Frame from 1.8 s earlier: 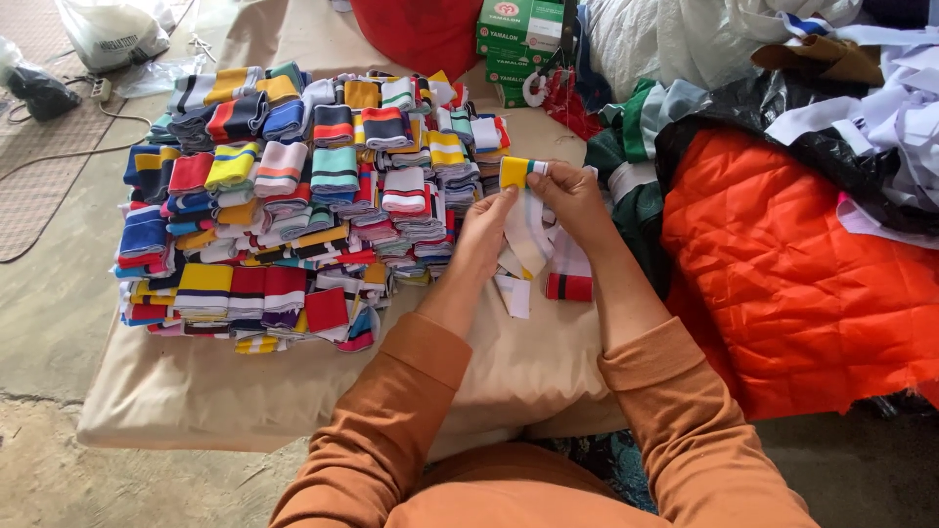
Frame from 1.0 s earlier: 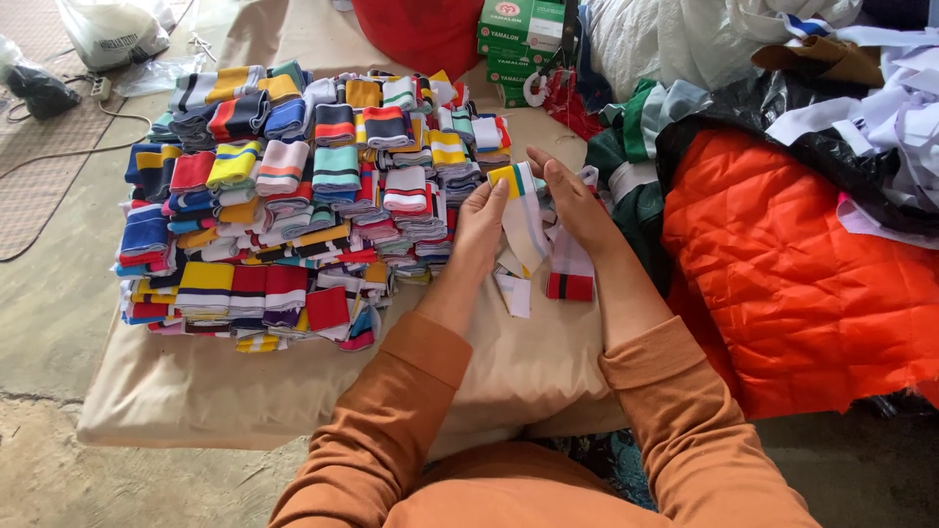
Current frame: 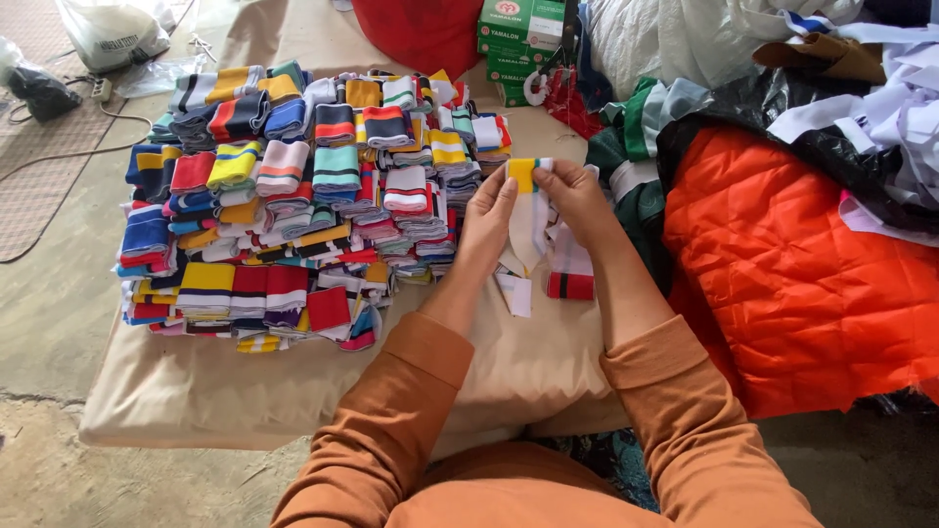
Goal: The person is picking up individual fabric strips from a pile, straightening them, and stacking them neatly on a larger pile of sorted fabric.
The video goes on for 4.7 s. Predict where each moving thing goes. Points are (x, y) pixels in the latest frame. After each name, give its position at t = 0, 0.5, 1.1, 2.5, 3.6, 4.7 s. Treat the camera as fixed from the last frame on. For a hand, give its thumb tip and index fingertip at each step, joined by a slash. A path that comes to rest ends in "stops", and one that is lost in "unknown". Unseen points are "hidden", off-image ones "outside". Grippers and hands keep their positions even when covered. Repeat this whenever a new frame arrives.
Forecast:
yellow and white fabric strip with teal stripe: (527, 205) (527, 203) (522, 211) (558, 185) (537, 215) (533, 225)
left hand: (512, 179)/(513, 161) (520, 183)/(528, 192) (500, 177)/(510, 188) (559, 219)/(562, 212) (526, 181)/(538, 191) (521, 180)/(522, 172)
right hand: (531, 170)/(525, 175) (535, 171)/(530, 171) (538, 190)/(518, 171) (572, 148)/(567, 142) (543, 167)/(537, 163) (532, 174)/(523, 163)

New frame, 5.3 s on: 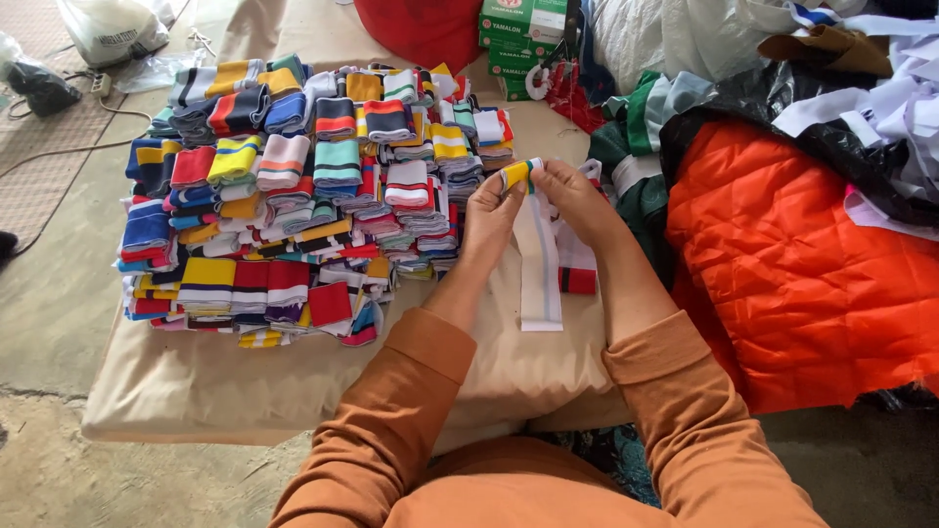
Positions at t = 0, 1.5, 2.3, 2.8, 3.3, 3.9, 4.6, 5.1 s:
yellow and white fabric strip with teal stripe: (534, 220) (525, 220) (529, 215) (531, 212) (524, 219) (522, 209) (529, 194) (523, 201)
left hand: (525, 179)/(523, 161) (518, 175)/(518, 166) (513, 175)/(514, 160) (519, 176)/(532, 194) (503, 176)/(512, 181) (512, 175)/(517, 166) (529, 185)/(533, 180) (510, 177)/(522, 193)
right hand: (533, 167)/(524, 169) (520, 165)/(519, 162) (530, 170)/(525, 171) (529, 166)/(526, 164) (543, 191)/(511, 165) (531, 166)/(520, 150) (537, 160)/(532, 161) (524, 171)/(522, 168)

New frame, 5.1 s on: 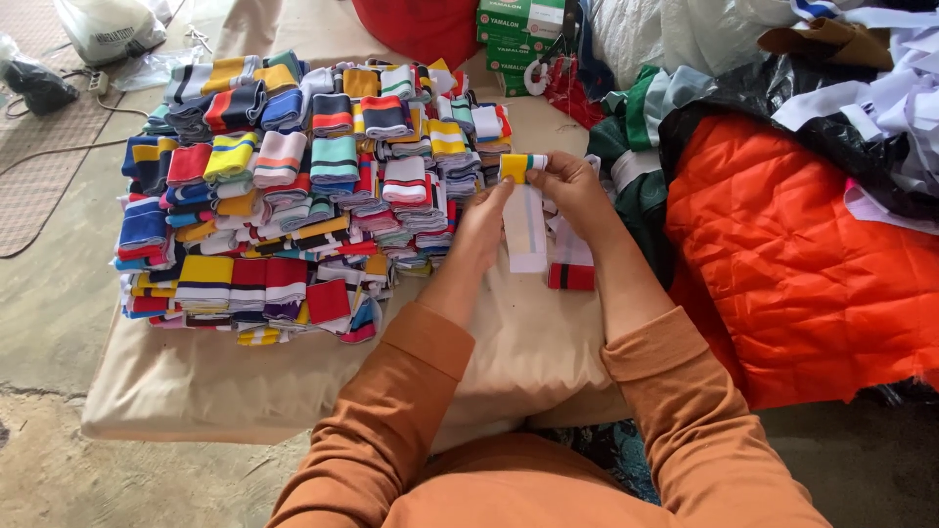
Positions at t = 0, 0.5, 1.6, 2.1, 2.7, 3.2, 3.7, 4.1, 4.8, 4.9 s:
left hand: (508, 175)/(521, 190) (503, 172)/(512, 173) (520, 184)/(519, 165) (507, 179)/(516, 190) (507, 177)/(516, 174) (519, 173)/(527, 168) (519, 189)/(522, 187) (509, 185)/(517, 183) (510, 180)/(513, 173) (519, 188)/(521, 179)
right hand: (523, 168)/(521, 165) (541, 160)/(523, 140) (523, 165)/(518, 168) (518, 178)/(512, 170) (534, 156)/(519, 153) (526, 174)/(518, 171) (527, 184)/(522, 171) (547, 188)/(522, 172) (519, 185)/(518, 184) (528, 179)/(524, 177)

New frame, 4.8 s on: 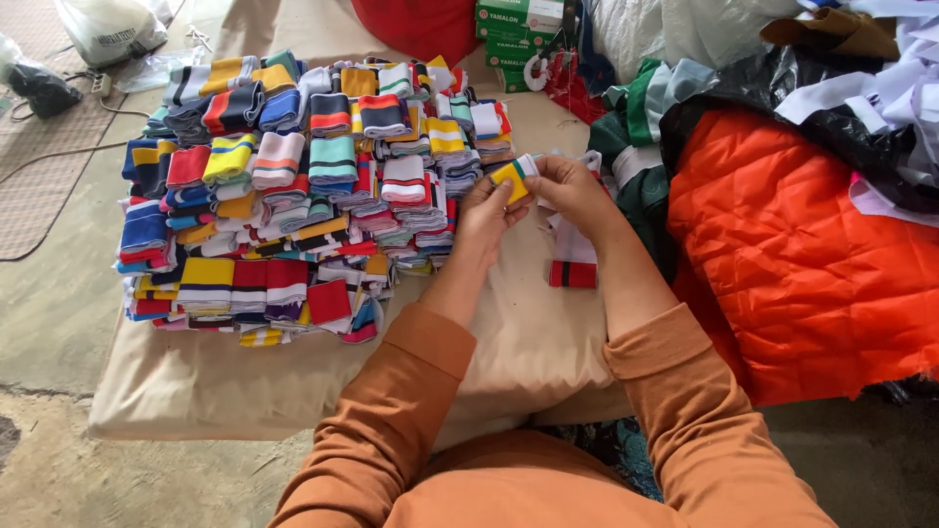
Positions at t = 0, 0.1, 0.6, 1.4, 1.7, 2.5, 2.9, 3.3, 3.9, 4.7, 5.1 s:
yellow and white fabric strip with teal stripe: (515, 179) (522, 178) (518, 187) (508, 194) (505, 206) stops
mint green fabric strip with black stripe: hidden hidden (536, 160) (536, 160) (536, 160) (533, 159) (540, 167) (538, 167) (541, 168) (560, 151) (554, 162)
left hand: (510, 177)/(513, 169) (519, 185)/(522, 176) (513, 184)/(515, 172) (575, 283)/(581, 291) (579, 288)/(571, 306) (574, 287)/(576, 300) (573, 287)/(583, 289) (573, 287)/(581, 292) (573, 286)/(583, 287) (537, 206)/(537, 176) (563, 217)/(563, 205)
right hand: (518, 182)/(518, 181) (527, 176)/(523, 174) (526, 191)/(521, 188) (515, 190)/(518, 192) (508, 199)/(518, 195) (524, 175)/(526, 174) (538, 189)/(550, 161) (545, 177)/(549, 167) (551, 176)/(553, 172) (591, 126)/(581, 139) (588, 138)/(569, 141)

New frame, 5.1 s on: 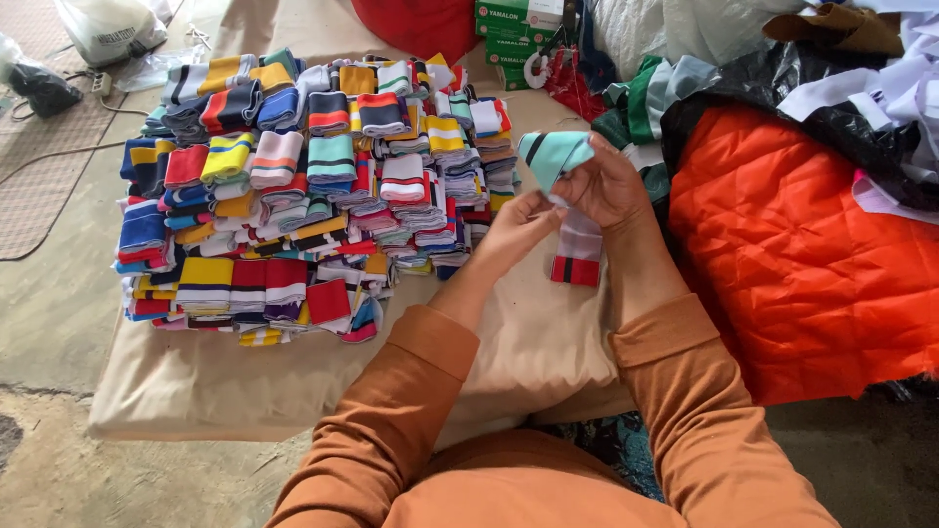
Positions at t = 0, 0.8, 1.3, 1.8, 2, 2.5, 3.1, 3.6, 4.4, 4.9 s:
mint green fabric strip with black stripe: (555, 157) (562, 173) (559, 252) (561, 246) (555, 293) (549, 290) (530, 301) stops
red and white fabric strip with black stripe: (577, 264) (577, 264) (587, 271) (594, 276) (601, 301) (588, 308) stops
blue and orange striped fabric strip: hidden hidden hidden (562, 145) (553, 156) (530, 160) stops
plain white fabric strip: hidden hidden hidden (589, 208) (579, 206) (571, 205) (564, 178) (556, 201) (549, 182) (575, 197)
left hand: (564, 211)/(564, 200) (541, 195)/(550, 192) (580, 262)/(556, 276) (582, 274)/(552, 278) (585, 277)/(552, 289) (578, 252)/(572, 265) (543, 216)/(545, 187) (537, 200)/(544, 178) (520, 171)/(509, 145) (546, 232)/(602, 259)
right hand: (588, 133)/(570, 136) (622, 113)/(606, 105) (585, 137)/(578, 135) (587, 142)/(583, 137) (606, 142)/(612, 112) (585, 193)/(584, 191) (577, 154)/(574, 156) (547, 176)/(547, 201) (534, 170)/(530, 163) (615, 115)/(597, 121)

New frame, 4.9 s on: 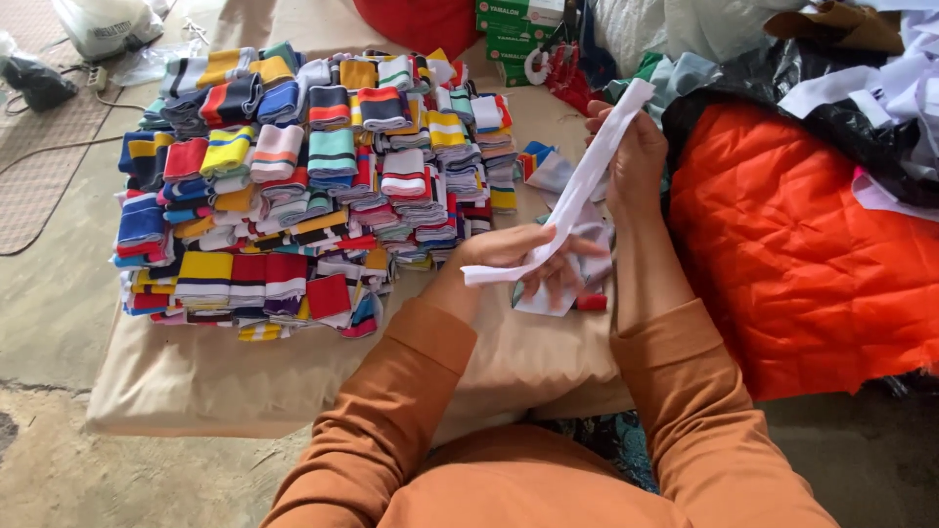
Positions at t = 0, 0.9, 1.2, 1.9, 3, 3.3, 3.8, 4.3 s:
plain white fabric strip: (578, 191) (567, 203) (567, 195) (537, 208) (538, 213) stops
left hand: (550, 226)/(605, 253) (570, 228)/(573, 210) (553, 200)/(560, 193) (537, 188)/(542, 194) (530, 181)/(539, 181) (540, 188)/(547, 194) (516, 185)/(520, 190) (520, 182)/(525, 170)
right hand: (619, 109)/(600, 115) (595, 114)/(588, 118) (608, 110)/(600, 106) (536, 179)/(536, 165) (528, 170)/(523, 166) (537, 167)/(535, 161) (529, 197)/(521, 184) (540, 186)/(522, 172)

